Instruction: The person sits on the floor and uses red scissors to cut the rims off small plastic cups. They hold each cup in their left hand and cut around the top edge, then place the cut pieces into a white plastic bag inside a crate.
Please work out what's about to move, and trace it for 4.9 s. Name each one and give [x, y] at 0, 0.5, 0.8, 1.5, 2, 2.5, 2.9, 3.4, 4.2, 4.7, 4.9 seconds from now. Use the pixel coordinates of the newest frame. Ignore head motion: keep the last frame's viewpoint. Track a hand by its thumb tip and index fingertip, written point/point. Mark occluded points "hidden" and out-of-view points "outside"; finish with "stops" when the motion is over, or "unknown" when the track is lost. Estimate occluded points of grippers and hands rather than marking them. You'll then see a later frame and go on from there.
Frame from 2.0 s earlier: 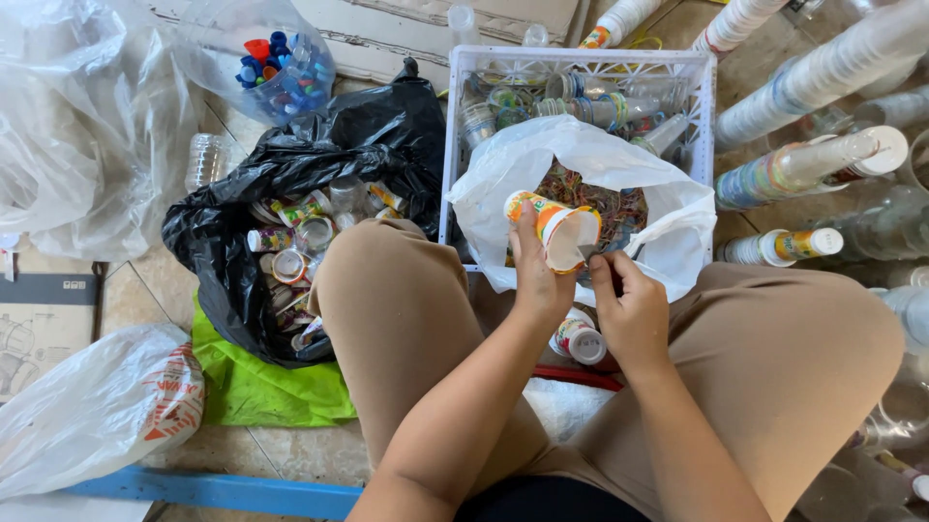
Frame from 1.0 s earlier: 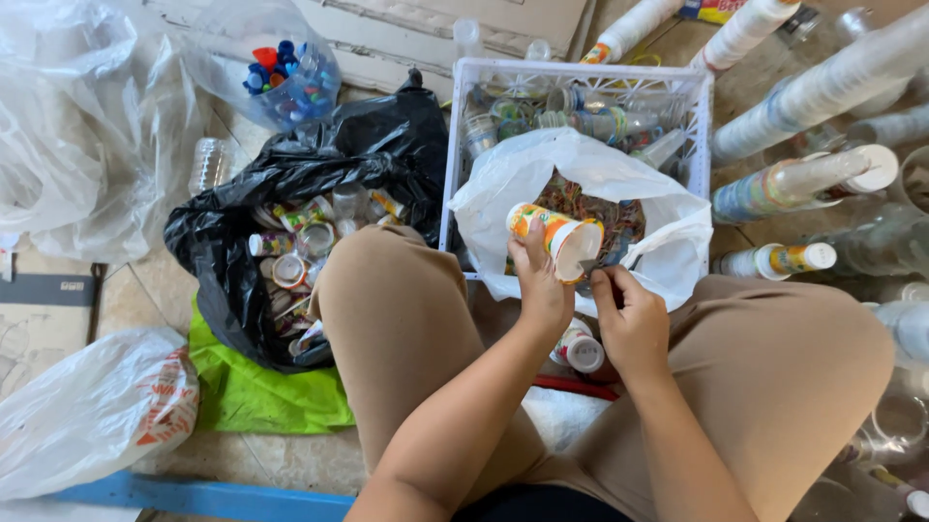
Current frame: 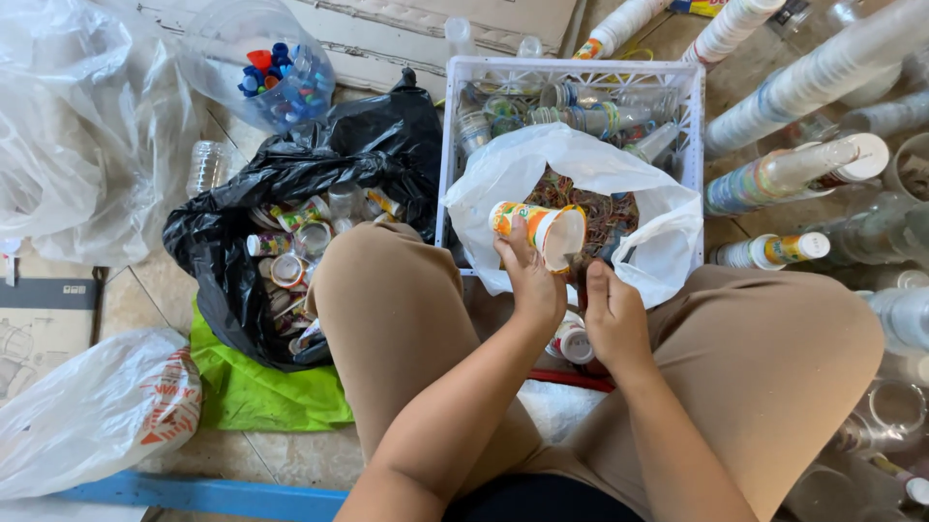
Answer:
orange printed plastic cup: [539, 229] [550, 234] [533, 229] [601, 341] [579, 338] [566, 334] stops
yellow, pink and orange printed plastic cup: hidden hidden hidden hidden hidden hidden hidden [363, 342] [274, 321] [450, 264] [551, 227]
red-handled cutter: [592, 284] [595, 293] [622, 311] [666, 277] [652, 274] [650, 246] [644, 234] [620, 243] [628, 246] [641, 277] [634, 266]
left hand: [516, 222]/[512, 224] [527, 223]/[519, 225] [517, 215]/[503, 221] [607, 367]/[589, 311] [583, 353]/[568, 312] [419, 381]/[443, 343] [320, 342]/[304, 322] [361, 355]/[353, 336] [257, 314]/[258, 304] [395, 224]/[443, 220] [507, 180]/[554, 196]
right hand: [602, 269]/[579, 284] [581, 263]/[580, 301] [620, 259]/[610, 287] [642, 265]/[640, 239] [626, 260]/[633, 242] [620, 241]/[623, 213] [612, 215]/[615, 205] [595, 233]/[593, 220] [605, 233]/[602, 221] [601, 265]/[638, 299] [589, 260]/[602, 231]

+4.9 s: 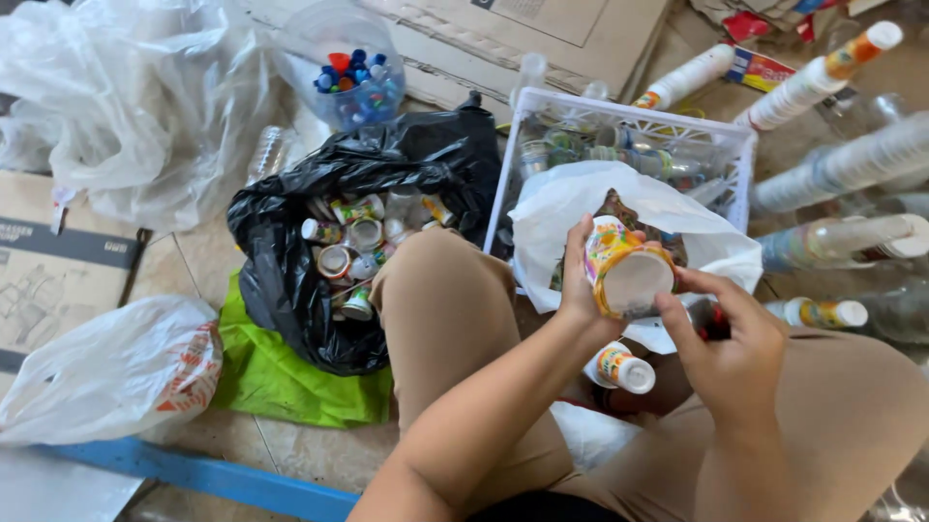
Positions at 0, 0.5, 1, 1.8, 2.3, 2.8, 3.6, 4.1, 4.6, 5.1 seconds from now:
yellow, pink and orange printed plastic cup: [623, 265] [609, 279] [613, 274] [615, 264] [632, 267] [643, 266] [612, 246] stops
red-handled cutter: [711, 315] [694, 316] [693, 322] [695, 325] [703, 325] [711, 326] [692, 300] [683, 304] [674, 304] [662, 306]
left hand: [584, 214]/[630, 236] [575, 231]/[617, 250] [578, 225]/[617, 245] [622, 254]/[619, 242] [608, 236]/[645, 239] [637, 255]/[660, 268] [609, 237]/[603, 237] [612, 235]/[596, 234] [612, 230]/[586, 225] [612, 242]/[588, 238]
right hand: [665, 303]/[681, 277] [654, 294]/[660, 283] [652, 300]/[660, 294] [650, 302]/[663, 298] [666, 296]/[675, 297] [685, 297]/[696, 284] [678, 291]/[677, 275] [674, 298]/[665, 294] [664, 296]/[654, 296] [648, 297]/[647, 293]

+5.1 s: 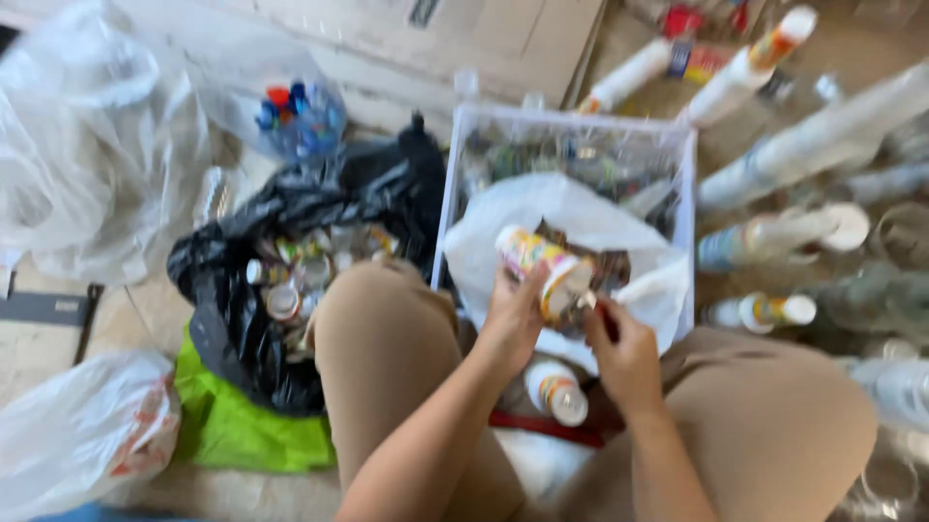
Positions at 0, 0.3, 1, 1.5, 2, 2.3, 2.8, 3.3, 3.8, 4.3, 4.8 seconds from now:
yellow, pink and orange printed plastic cup: [546, 270] [552, 269] [540, 269] [537, 269] [545, 270] [538, 261] [538, 261] [530, 263] [528, 266] [518, 265] [524, 271]
red-handled cutter: [604, 320] [613, 321] [602, 327] [612, 321] [605, 317] [599, 320] [597, 325] [594, 326] [589, 323] [576, 329] [594, 322]
left hand: [544, 262]/[528, 257] [546, 262]/[505, 258] [529, 264]/[492, 265] [532, 263]/[496, 263] [547, 269]/[505, 265] [537, 262]/[500, 263] [540, 259]/[507, 258] [532, 267]/[503, 259] [539, 272]/[502, 261] [532, 276]/[494, 265] [528, 260]/[505, 266]
right hand: [588, 313]/[591, 308] [598, 315]/[594, 307] [593, 324]/[588, 317] [599, 315]/[593, 307] [594, 310]/[590, 310] [587, 316]/[585, 310] [586, 317]/[576, 320] [582, 320]/[574, 318] [581, 323]/[572, 319] [570, 325]/[557, 332] [581, 318]/[578, 316]

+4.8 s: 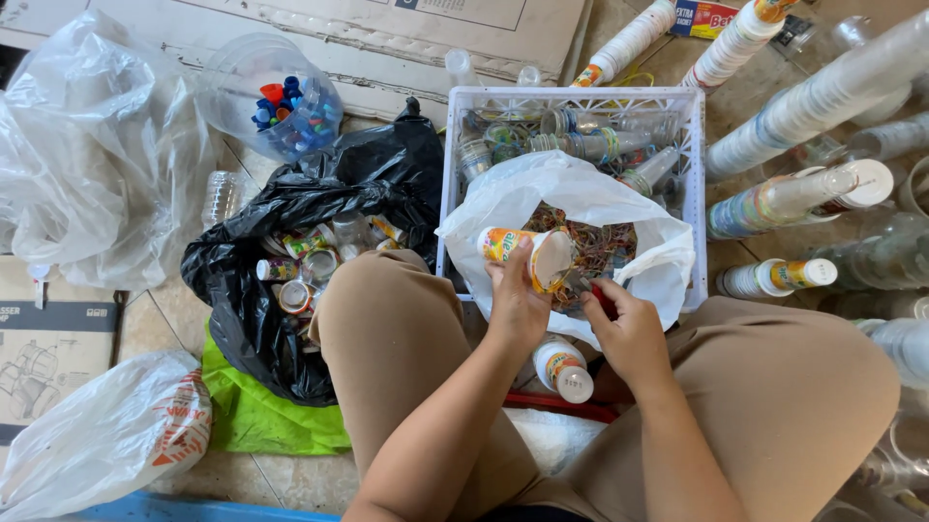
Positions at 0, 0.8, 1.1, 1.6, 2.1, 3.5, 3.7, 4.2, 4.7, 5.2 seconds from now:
yellow, pink and orange printed plastic cup: [525, 252] [558, 247] [548, 243] [540, 244] [526, 241] [549, 253] [527, 248] [526, 255] [545, 253] [565, 258]
red-handled cutter: [601, 300] [611, 295] [602, 291] [600, 296] [586, 305] [607, 306] [617, 293] [632, 288] [629, 292] [636, 303]
left hand: [529, 241]/[507, 248] [541, 246]/[525, 246] [539, 246]/[515, 241] [532, 252]/[514, 249] [521, 251]/[503, 248] [542, 254]/[520, 251] [531, 254]/[494, 247] [498, 252]/[515, 220] [522, 237]/[548, 239] [537, 234]/[565, 242]
right hand: [587, 297]/[584, 295] [596, 289]/[593, 286] [592, 289]/[586, 288] [587, 292]/[584, 288] [574, 303]/[569, 294] [568, 302]/[576, 293] [582, 289]/[587, 284] [605, 281]/[608, 268] [625, 277]/[615, 272] [608, 295]/[614, 285]

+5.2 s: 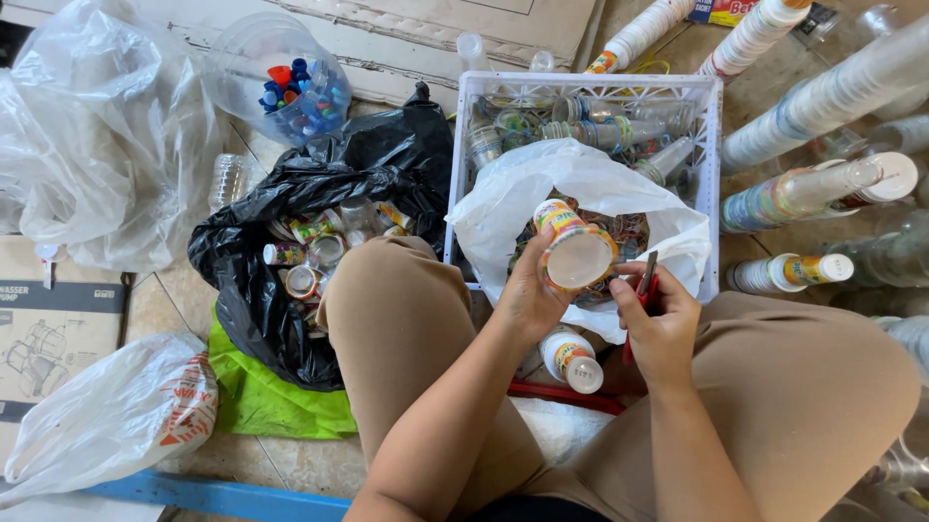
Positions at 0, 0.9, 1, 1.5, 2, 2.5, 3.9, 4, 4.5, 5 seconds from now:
yellow, pink and orange printed plastic cup: [572, 245] [602, 265] [602, 269] [575, 263] [569, 262] [578, 263] stops
red-handled cutter: [643, 291] [648, 325] [649, 329] [622, 313] [613, 311] [619, 310] [616, 320] [619, 324] [620, 323] [618, 313]
left hand: [544, 220]/[572, 229] [587, 287]/[601, 212] [609, 315]/[616, 221] [614, 277]/[572, 227] [602, 265]/[561, 219] [599, 267]/[571, 231] [601, 272]/[565, 190] [608, 281]/[573, 195] [614, 280]/[578, 196] [618, 275]/[582, 207]
right hand: [615, 283]/[621, 274] [656, 280]/[647, 275] [652, 280]/[642, 278] [630, 275]/[615, 282] [614, 275]/[601, 274] [624, 271]/[606, 280] [615, 284]/[600, 296] [620, 278]/[605, 292] [624, 274]/[608, 285] [624, 273]/[607, 284]

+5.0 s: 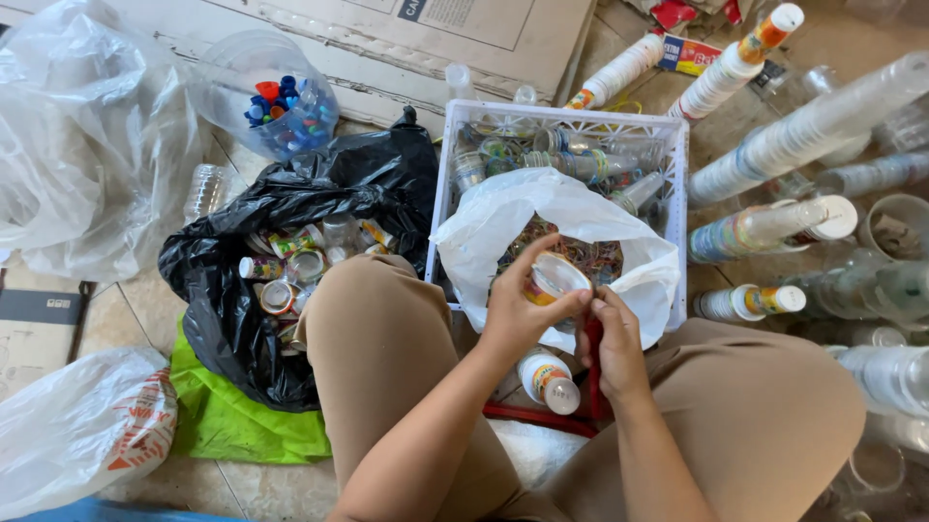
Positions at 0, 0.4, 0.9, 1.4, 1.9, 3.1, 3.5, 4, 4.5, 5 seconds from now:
yellow, pink and orange printed plastic cup: [555, 281] [558, 289] [571, 293] [577, 293] [578, 294] [572, 293] [568, 295] [561, 288] stops
red-handled cutter: [594, 338] [602, 344] [616, 345] [624, 340] [613, 372] [609, 344] [603, 346] [592, 345] [598, 342] [597, 337]
left hand: [593, 301]/[561, 235] [596, 315]/[567, 239] [599, 320]/[591, 267] [603, 322]/[588, 259] [609, 324]/[603, 288] [596, 341]/[561, 242] [597, 335]/[569, 243] [593, 315]/[556, 251] [583, 316]/[558, 273] [589, 315]/[558, 264]
right hand: [599, 300]/[583, 309] [609, 301]/[593, 312] [609, 305]/[610, 305] [623, 305]/[623, 307] [652, 312]/[653, 330] [633, 302]/[610, 317] [623, 302]/[597, 326] [610, 302]/[587, 332] [617, 297]/[591, 321] [616, 292]/[593, 318]

